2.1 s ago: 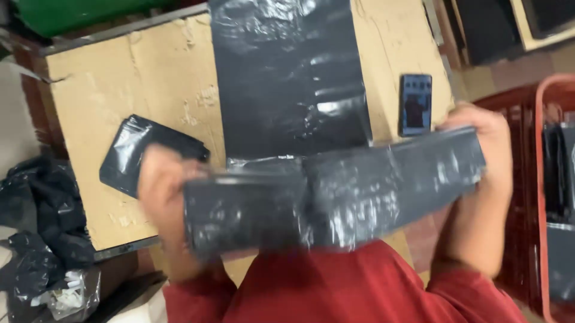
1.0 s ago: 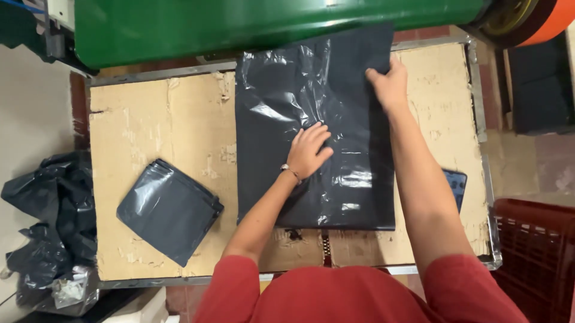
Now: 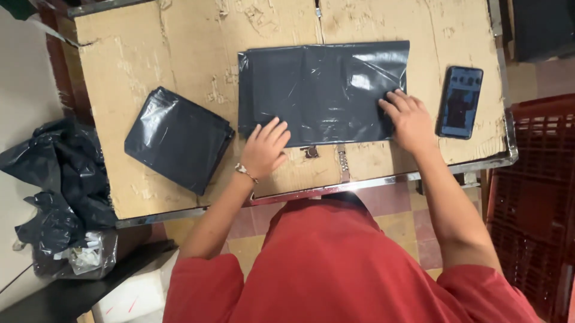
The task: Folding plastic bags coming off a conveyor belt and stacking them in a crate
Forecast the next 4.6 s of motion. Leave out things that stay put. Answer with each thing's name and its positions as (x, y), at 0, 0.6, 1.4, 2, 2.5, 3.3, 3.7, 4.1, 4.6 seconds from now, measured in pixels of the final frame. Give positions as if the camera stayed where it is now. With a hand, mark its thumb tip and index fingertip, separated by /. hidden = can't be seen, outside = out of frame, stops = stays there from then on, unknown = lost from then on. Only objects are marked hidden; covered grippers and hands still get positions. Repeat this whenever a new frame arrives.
black plastic bag: (323, 94) (327, 96) (347, 130) (366, 119) (261, 119) (206, 143) (411, 208) outside outside
folded black plastic bag: (178, 140) (178, 140) (178, 140) (178, 140) (178, 140) (191, 149) (414, 236) outside hidden
left hand: (287, 155)/(291, 132) (280, 141)/(270, 142) (341, 148)/(332, 162) (332, 100)/(315, 93) (198, 122)/(176, 126) (197, 137)/(190, 115) (462, 232)/(502, 169) outside outside
right hand: (393, 121)/(382, 103) (384, 131)/(390, 135) (348, 182)/(343, 170) (389, 145)/(385, 163) (291, 124)/(291, 108) (225, 152)/(242, 105) (439, 231)/(445, 227) outside outside

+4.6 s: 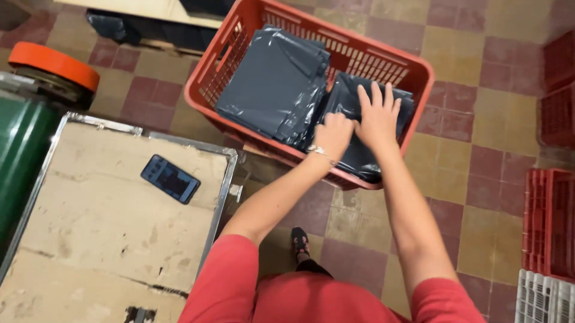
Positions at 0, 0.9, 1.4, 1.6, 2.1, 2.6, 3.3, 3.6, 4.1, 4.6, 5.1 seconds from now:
black plastic bag: hidden hidden hidden hidden hidden hidden (11, 163) (115, 154) stops
left hand: (348, 126)/(345, 128) (232, 269)/(232, 268) outside outside outside outside outside outside outside outside outside
right hand: (355, 125)/(361, 88) (205, 195)/(194, 184) (189, 202)/(182, 193) (184, 204)/(180, 187) (147, 198)/(153, 164) (148, 195)/(159, 156) (7, 235)/(26, 233) (82, 303)/(92, 316) (126, 302)/(131, 299) outside/(125, 316) outside

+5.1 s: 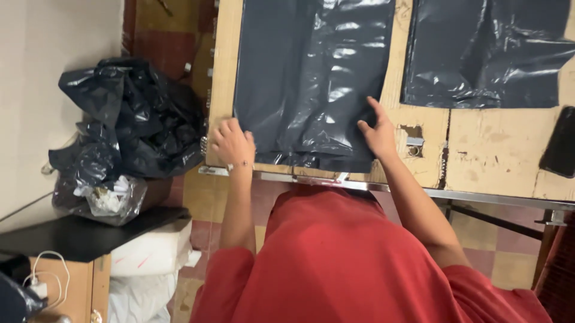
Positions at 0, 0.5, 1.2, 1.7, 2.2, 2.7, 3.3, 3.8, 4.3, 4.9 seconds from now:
black plastic bag: (310, 81) (341, 109) (333, 37) (342, 32) (336, 35) (347, 76) (345, 81) (344, 88) (333, 122) (347, 115)
left hand: (247, 134)/(236, 126) (229, 197)/(244, 184) (237, 11)/(262, 25) (365, 48)/(356, 15) (348, 32)/(344, 20) (256, 20)/(296, 27) (277, 127)/(275, 96) (278, 133)/(280, 128) (330, 188)/(316, 183) (313, 100)/(303, 99)
right hand: (361, 122)/(370, 95) (464, 173)/(436, 162) outside outside outside (410, 70)/(417, 54) (425, 103)/(411, 93) (413, 124)/(410, 124) (322, 183)/(319, 165) (380, 135)/(359, 140)

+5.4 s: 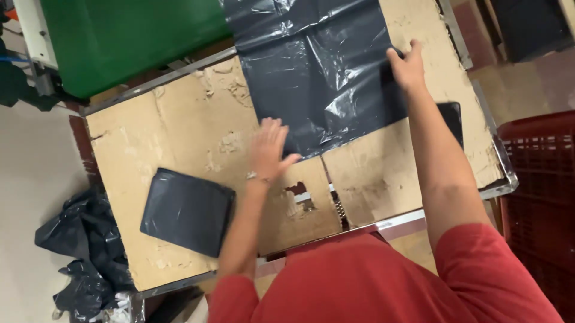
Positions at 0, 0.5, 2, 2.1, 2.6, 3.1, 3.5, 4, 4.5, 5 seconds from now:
black plastic bag: (314, 67) (319, 64) (307, 110) (306, 114) (308, 117) (303, 115) (315, 158) (323, 161) (331, 176) (351, 162)
left hand: (299, 155)/(286, 128) (308, 150)/(311, 153) (224, 102)/(226, 100) (244, 111)/(236, 112) (248, 117)/(243, 119) (323, 133)/(322, 122) (245, 136)/(262, 133) (274, 210)/(249, 190) (344, 236)/(330, 234) (310, 161)/(300, 167)
right hand: (389, 50)/(413, 41) (378, 84)/(369, 69) (345, 51)/(350, 50) (349, 51)/(360, 48) (341, 54)/(366, 35) (327, 34)/(329, 20) (379, 161)/(383, 160) (373, 193)/(361, 169) (333, 230)/(328, 221) (385, 187)/(374, 188)

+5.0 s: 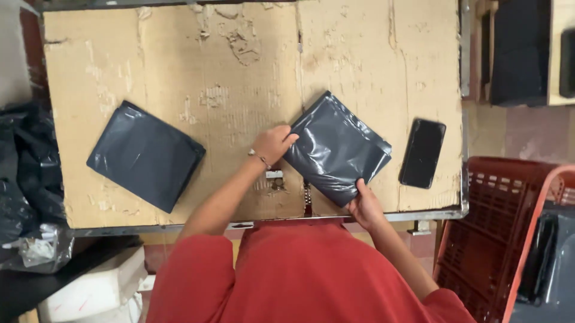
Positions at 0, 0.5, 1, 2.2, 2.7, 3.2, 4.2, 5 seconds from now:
black plastic bag: (146, 156) (146, 156) (146, 156) outside outside hidden hidden hidden
black plastic bag: (336, 148) (332, 166) (143, 152) outside outside outside hidden hidden
left hand: (297, 135)/(285, 139) (306, 179)/(284, 174) (94, 138)/(81, 141) outside/(494, 303) (495, 298)/(501, 292) outside (273, 250)/(272, 249) (140, 56)/(145, 60)
right hand: (360, 181)/(349, 179) (349, 177)/(350, 181) (188, 164)/(191, 158) outside outside (511, 322)/(554, 317) (326, 242)/(323, 227) (279, 54)/(281, 53)

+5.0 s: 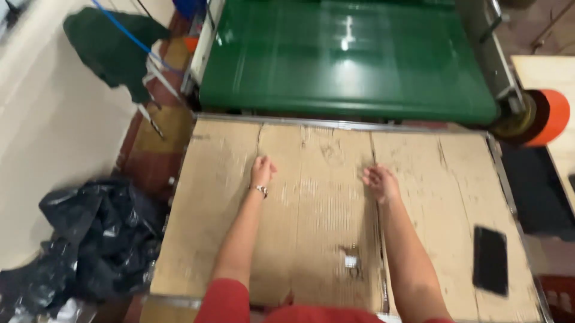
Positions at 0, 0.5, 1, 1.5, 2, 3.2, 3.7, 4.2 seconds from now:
black plastic bag: hidden (277, 47) (270, 87) (235, 224) (258, 166) (260, 186) (264, 186) (266, 184)
black plastic bag: hidden (390, 53) (393, 97) (394, 161) stops
left hand: (268, 156)/(269, 159) (257, 119)/(268, 125) (251, 143)/(249, 150) (200, 312)/(192, 294) (202, 187)/(184, 167) (280, 231)/(280, 209) (285, 205)/(279, 183) (248, 169)/(250, 164)
right hand: (376, 166)/(375, 166) (390, 130)/(382, 132) (392, 175)/(392, 178) (307, 243)/(306, 237) (325, 181)/(328, 180) (272, 224)/(275, 203) (309, 152)/(328, 149) (308, 150)/(309, 140)

